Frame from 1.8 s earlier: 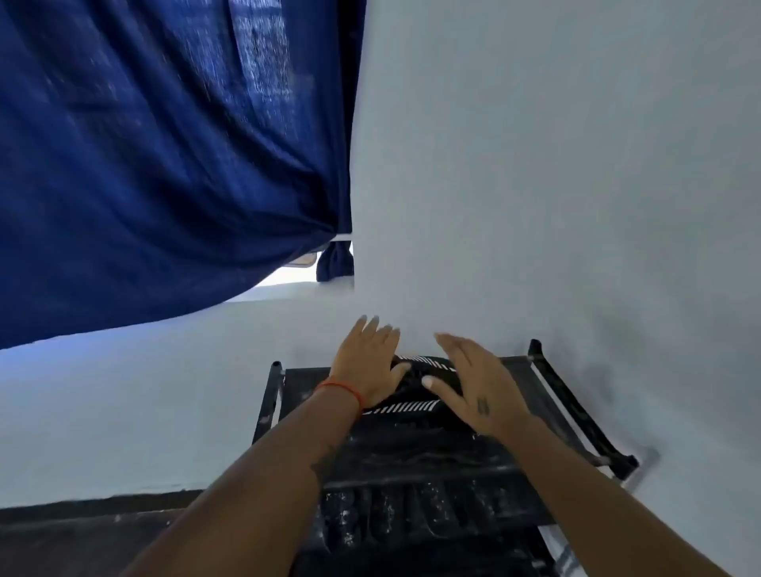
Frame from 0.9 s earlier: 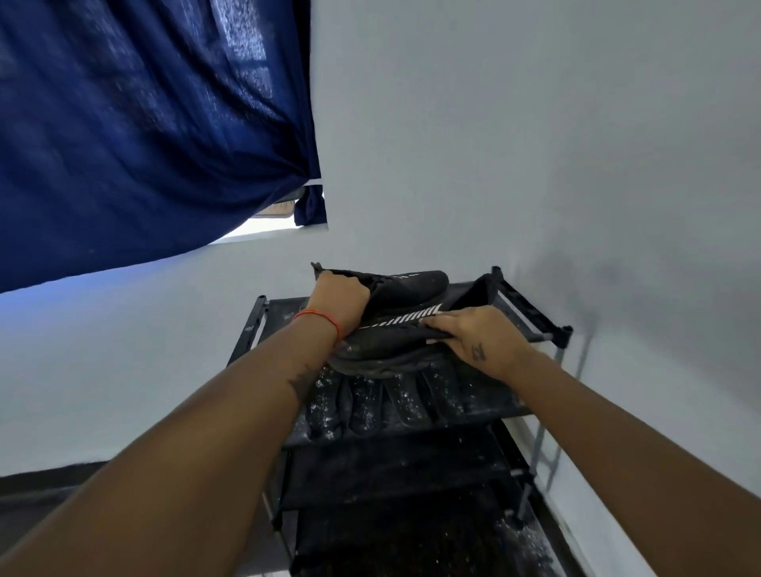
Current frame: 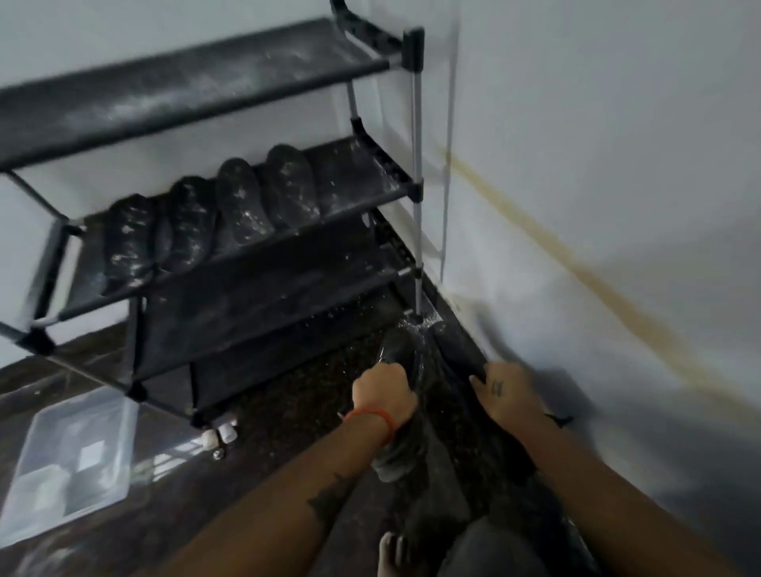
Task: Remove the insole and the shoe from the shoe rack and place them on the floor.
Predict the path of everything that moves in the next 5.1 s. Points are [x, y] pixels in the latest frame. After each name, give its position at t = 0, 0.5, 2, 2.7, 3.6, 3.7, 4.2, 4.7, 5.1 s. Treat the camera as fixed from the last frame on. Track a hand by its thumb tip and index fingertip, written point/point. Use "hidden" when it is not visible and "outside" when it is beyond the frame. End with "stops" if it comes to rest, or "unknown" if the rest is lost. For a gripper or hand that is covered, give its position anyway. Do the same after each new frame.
black sneaker with white stripes: [402, 399] [410, 399] [415, 408] stops
black sneaker with white stripes: [482, 381] [463, 384] [453, 383] stops
black insole: [130, 242] hidden [122, 247] [68, 360] [161, 532] [159, 537] [144, 521] stops
black insole: [188, 224] [188, 224] [168, 232] [154, 344] [198, 500] [192, 504] [178, 494] stops
left hand: [402, 388]/[392, 385] [439, 425]/[435, 420] [108, 256]/[113, 260] [71, 391]/[61, 368] [153, 549]/[148, 542] [138, 552]/[131, 554] [85, 420]/[99, 424] [183, 216]/[198, 234] [244, 217]/[236, 219]
right hand: [472, 373]/[486, 394] [462, 406]/[470, 398] [200, 231]/[188, 231] [179, 358]/[171, 342] [207, 503]/[206, 497] [196, 507]/[212, 486] [206, 363]/[216, 342] [275, 187]/[288, 175] [298, 200]/[311, 199]

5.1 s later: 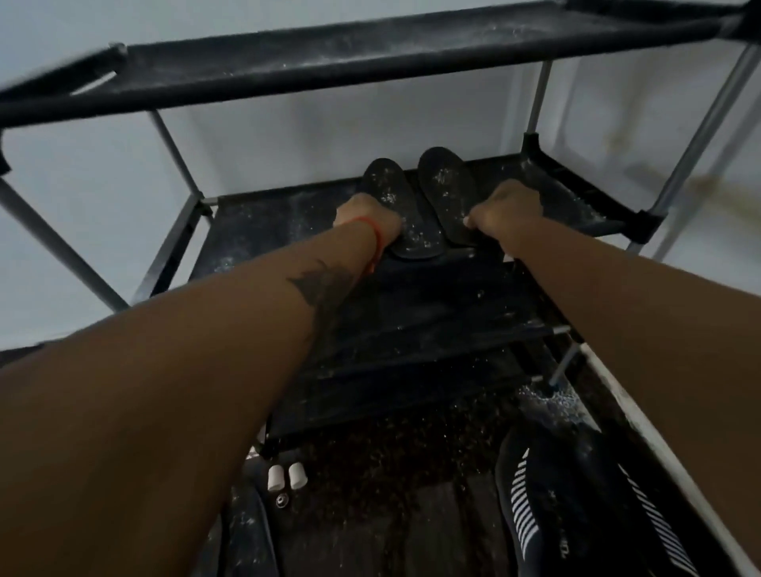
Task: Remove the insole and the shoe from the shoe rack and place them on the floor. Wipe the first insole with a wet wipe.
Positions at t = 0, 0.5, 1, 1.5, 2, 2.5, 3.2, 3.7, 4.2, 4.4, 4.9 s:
black insole: [212, 547] [212, 547] [212, 547] [212, 547] [212, 547] [212, 547] [212, 547] [212, 547] [212, 547] [212, 547] outside
black insole: [401, 208] [392, 204] [268, 548] [348, 534] [340, 559] hidden hidden hidden hidden hidden hidden
black insole: [451, 196] [457, 198] [428, 500] [403, 521] [396, 541] hidden hidden hidden hidden hidden hidden
white wet wipe: [98, 489] [98, 489] [98, 489] [98, 489] [98, 489] [98, 489] [91, 499] [89, 482] [189, 505] [227, 570] [226, 565]
left hand: [400, 225]/[385, 227] [389, 243]/[393, 229] [331, 456]/[345, 414] [356, 541]/[365, 511] [355, 550]/[355, 536] [209, 469]/[168, 439] [76, 542]/[32, 515] [89, 535]/[33, 516] [130, 553]/[113, 537] outside outside
right hand: [468, 216]/[481, 218] [470, 239]/[468, 224] [459, 483]/[451, 450] [448, 549]/[444, 523] [442, 550]/[454, 548] [229, 478]/[261, 456] [67, 508]/[63, 504] [68, 500]/[80, 496] [176, 508]/[163, 498] [204, 572]/outside [207, 565]/[199, 570]

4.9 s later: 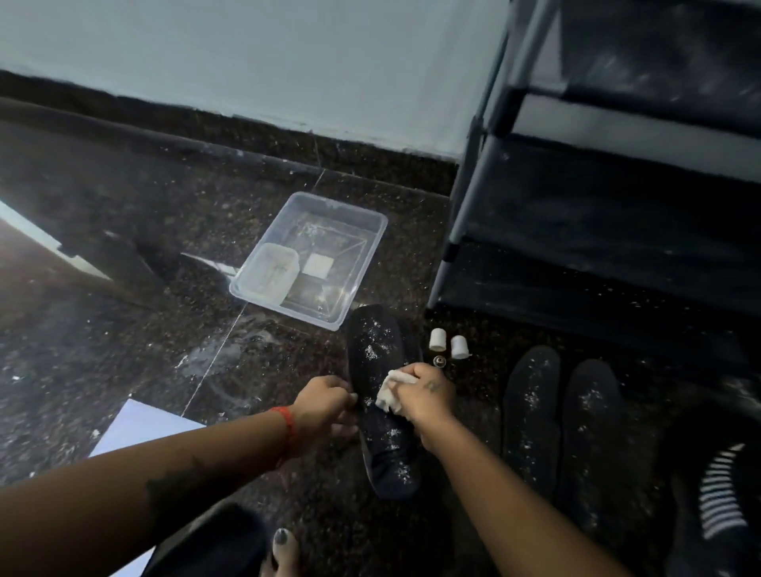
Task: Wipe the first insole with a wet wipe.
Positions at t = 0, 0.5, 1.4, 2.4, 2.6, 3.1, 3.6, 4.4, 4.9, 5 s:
black insole: [383, 401] [537, 460] [616, 512] hidden hidden hidden hidden [597, 537] [575, 540] [568, 553]
white wet wipe: [394, 390] [542, 369] [531, 285] [538, 171] [663, 67] [575, 92] [549, 50] [649, 7] [567, 59] [480, 114]
left hand: [348, 403]/[352, 400] [423, 188]/[585, 278] [486, 32]/outside unknown
right hand: [391, 384]/[387, 384] [562, 369]/[555, 345] [717, 344]/[545, 268] [664, 163]/[554, 95] unknown

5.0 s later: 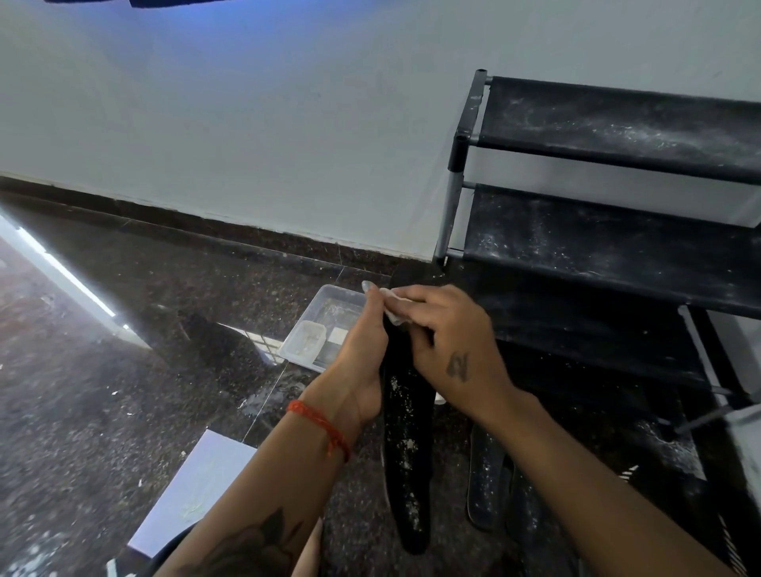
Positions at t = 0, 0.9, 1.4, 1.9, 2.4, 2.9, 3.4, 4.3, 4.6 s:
black insole: [407, 404] [400, 397] [393, 389] [389, 385] [387, 384] [383, 377] [384, 375] [385, 365] [394, 373]
white wet wipe: [392, 305] [378, 317] [384, 334] [375, 340] [378, 344] [374, 357] [377, 356] [380, 360] [416, 324]
left hand: [381, 282]/[438, 318] [363, 277]/[435, 320] [360, 277]/[417, 316] [361, 278]/[415, 312] [360, 279]/[412, 312] [355, 279]/[409, 307] [365, 280]/[413, 308] [360, 279]/[412, 310] [382, 290]/[429, 317]
right hand: [408, 310]/[380, 292] [386, 323]/[371, 301] [386, 334]/[369, 319] [383, 336]/[367, 335] [393, 350]/[370, 343] [382, 361]/[369, 363] [387, 360]/[368, 361] [388, 350]/[376, 354] [428, 323]/[409, 320]

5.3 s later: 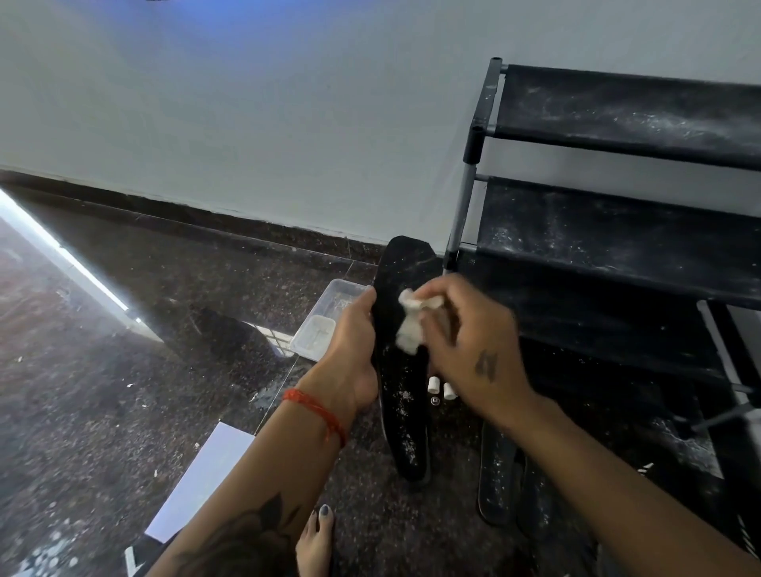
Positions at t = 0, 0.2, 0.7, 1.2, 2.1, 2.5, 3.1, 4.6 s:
black insole: [402, 359] [403, 362] [411, 364] [411, 364] [407, 351] [401, 333] stops
white wet wipe: [413, 319] [400, 331] [419, 313] [427, 306] [403, 310] [389, 347] [390, 353] [387, 338]
left hand: [379, 284]/[421, 309] [387, 297]/[421, 316] [395, 292]/[434, 319] [395, 290]/[442, 322] [381, 279]/[436, 319] [368, 277]/[420, 304] [373, 287]/[417, 313] [378, 282]/[423, 309]
right hand: [425, 307]/[414, 297] [410, 328]/[397, 331] [429, 309]/[416, 317] [440, 307]/[419, 303] [418, 318]/[398, 311] [396, 347]/[370, 337] [405, 353]/[382, 353] [389, 329]/[376, 325]

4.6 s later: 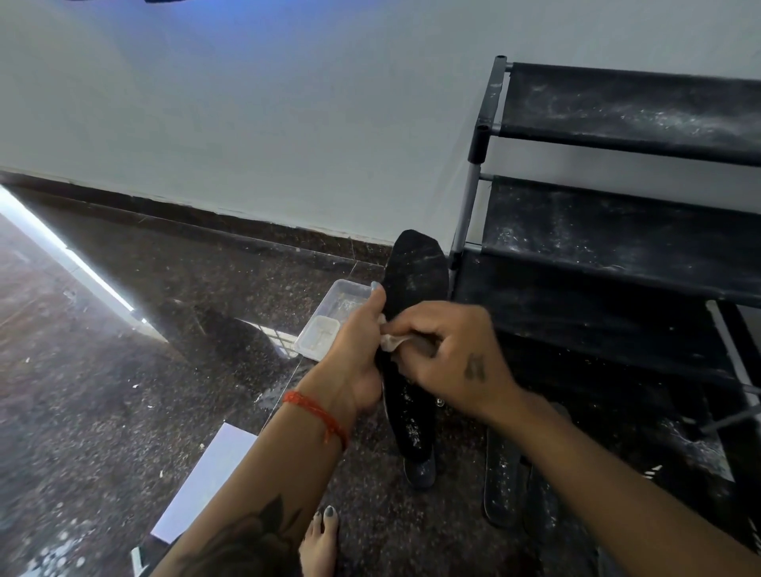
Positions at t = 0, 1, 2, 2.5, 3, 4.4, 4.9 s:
black insole: [411, 337] [408, 324] [414, 326] [407, 318] [399, 311] [387, 311] [396, 317]
white wet wipe: [392, 340] [426, 320] [436, 332] [423, 346] [390, 379] [404, 395] [415, 361]
left hand: [382, 283]/[428, 311] [379, 277]/[429, 305] [392, 288]/[439, 314] [382, 285]/[437, 312] [373, 277]/[431, 306] [349, 274]/[416, 292] [357, 274]/[424, 303]
right hand: [395, 330]/[381, 327] [444, 312]/[421, 294] [447, 333]/[430, 327] [441, 347]/[419, 346] [395, 377]/[378, 369] [416, 392]/[391, 397] [428, 356]/[408, 361]

